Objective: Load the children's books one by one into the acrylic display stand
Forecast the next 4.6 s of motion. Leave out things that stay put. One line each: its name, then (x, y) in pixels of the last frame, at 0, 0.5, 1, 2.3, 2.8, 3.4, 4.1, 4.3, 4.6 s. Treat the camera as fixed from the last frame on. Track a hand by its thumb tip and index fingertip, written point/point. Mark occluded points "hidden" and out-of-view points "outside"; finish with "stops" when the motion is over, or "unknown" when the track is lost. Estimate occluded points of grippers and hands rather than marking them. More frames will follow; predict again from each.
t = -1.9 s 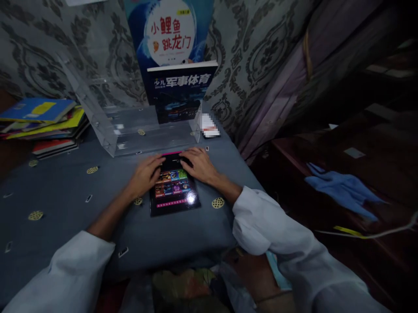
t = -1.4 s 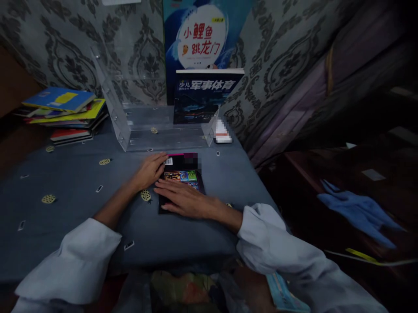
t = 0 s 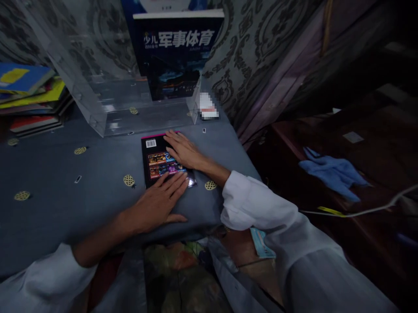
magenta and black children's book: (167, 159) (167, 159) (167, 159) (167, 159) (168, 165) (166, 210) (147, 212) (145, 159) (145, 154)
left hand: (188, 220)/(191, 181) (185, 201)/(194, 188) (153, 169)/(156, 156) (165, 150)/(167, 137) (166, 154)/(168, 141) (166, 191)/(171, 171) (140, 177)/(162, 182) (100, 156)/(141, 153) unknown
right hand: (167, 148)/(161, 138) (169, 148)/(163, 142) (159, 163)/(156, 148) (168, 149)/(167, 135) (169, 158)/(170, 142) (204, 242)/(179, 202) (188, 209)/(176, 195) (183, 159)/(180, 162) (176, 137)/(181, 145)

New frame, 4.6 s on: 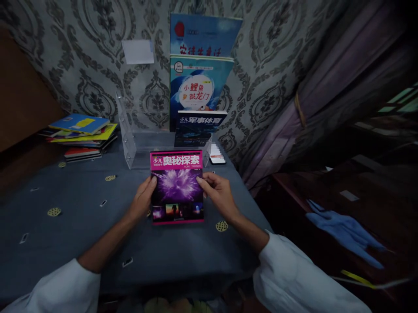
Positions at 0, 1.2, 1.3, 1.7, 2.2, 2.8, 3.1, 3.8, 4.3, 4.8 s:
magenta and black children's book: (177, 188) (180, 197) stops
right hand: (195, 178)/(197, 183) (181, 184)/(179, 174) (185, 182)/(180, 173) (191, 172)/(184, 165) (190, 176)/(183, 167) (198, 204)/(187, 191) (204, 226)/(191, 215) (206, 236)/(195, 225) (206, 235)/(197, 226) (208, 236)/(198, 227)

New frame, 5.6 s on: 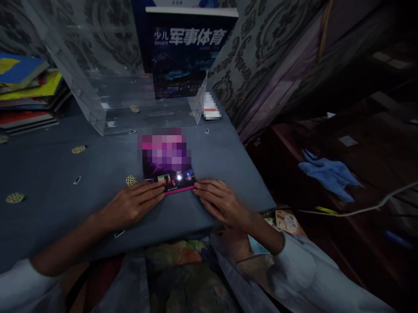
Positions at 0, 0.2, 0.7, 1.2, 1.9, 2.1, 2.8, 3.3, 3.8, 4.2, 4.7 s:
magenta and black children's book: (167, 162) (167, 162) (167, 162) (167, 162) (167, 164) (167, 165) (170, 141) (169, 143) (180, 115) (184, 21) (189, 17)
left hand: (153, 202)/(168, 197) (143, 205)/(157, 198) (144, 206)/(154, 201) (144, 206)/(155, 198) (150, 163)/(148, 151) (145, 148)/(144, 144) (141, 111)/(157, 115) (159, 147)/(147, 126) (163, 125)/(151, 85) (167, 21)/outside (163, 8)/(153, 7)
right hand: (201, 199)/(190, 194) (201, 199)/(190, 194) (148, 207)/(136, 183) (158, 154)/(160, 136) (171, 162)/(175, 142) (171, 163)/(175, 143) (185, 126)/(182, 111) (183, 153)/(194, 121) (197, 126)/(197, 104) (215, 30)/outside (214, 23)/(207, 14)

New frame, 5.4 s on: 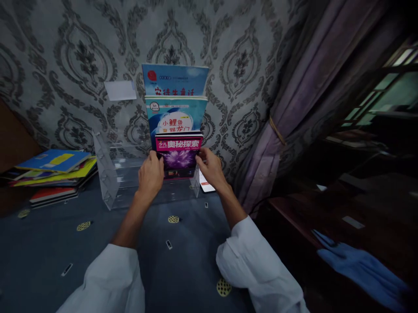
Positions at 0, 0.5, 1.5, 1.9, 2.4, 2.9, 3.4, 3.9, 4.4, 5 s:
left hand: (161, 158)/(160, 157) (160, 159)/(160, 161) (161, 159)/(160, 160) (160, 158)/(159, 160) (160, 158)/(159, 160) (161, 159)/(159, 160) (163, 159)/(158, 160) (163, 159)/(158, 157) (159, 157)/(152, 148) (75, 159)/(62, 156)
right hand: (196, 156)/(194, 151) (198, 155)/(193, 156) (198, 155)/(193, 156) (198, 154)/(194, 156) (198, 155)/(195, 154) (198, 155)/(195, 155) (199, 154)/(195, 154) (199, 154)/(195, 154) (207, 146)/(202, 147) (218, 140)/(206, 152)

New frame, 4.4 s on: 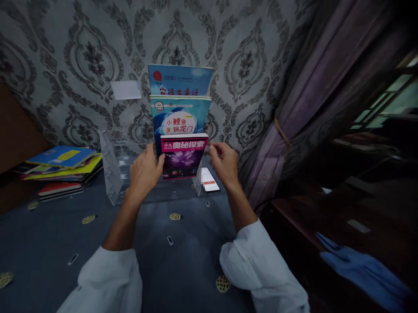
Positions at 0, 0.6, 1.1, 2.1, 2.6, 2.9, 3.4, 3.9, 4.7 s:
blue book with yellow patch: (62, 156) (62, 156) (62, 156) (61, 166) (65, 192) (71, 222) (68, 227) (71, 257) (156, 261)
left hand: (162, 155)/(156, 146) (83, 155)/(70, 152) (72, 167)/(72, 165) (70, 177)/(74, 167) (61, 218)/(76, 199) (62, 250)/(79, 228) (74, 203)/(75, 198) (84, 222)/(90, 211) (163, 224)/(166, 212)
right hand: (211, 145)/(206, 147) (222, 139)/(209, 151) (222, 138)/(209, 152) (230, 136)/(213, 149) (218, 141)/(205, 156) (209, 145)/(199, 160) (201, 151)/(196, 165) (127, 223)/(131, 224) (177, 217)/(174, 206)

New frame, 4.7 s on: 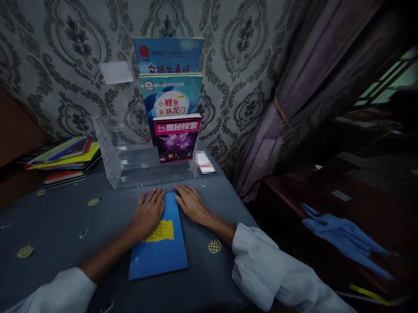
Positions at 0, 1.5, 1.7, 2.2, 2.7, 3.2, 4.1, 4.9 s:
blue book with yellow patch: (158, 233) (172, 224) (172, 224) (172, 224) (172, 224) (172, 224) (172, 224) (168, 225)
left hand: (163, 203)/(165, 193) (169, 207)/(168, 195) (169, 206)/(168, 194) (169, 206)/(168, 194) (168, 207)/(168, 194) (168, 207)/(167, 194) (169, 206)/(172, 193) (170, 201)/(173, 189)
right hand: (175, 196)/(172, 188) (171, 206)/(164, 196) (171, 205)/(166, 195) (172, 203)/(171, 193) (180, 200)/(175, 192) (180, 199)/(176, 192) (185, 193)/(179, 187) (174, 209)/(169, 194)

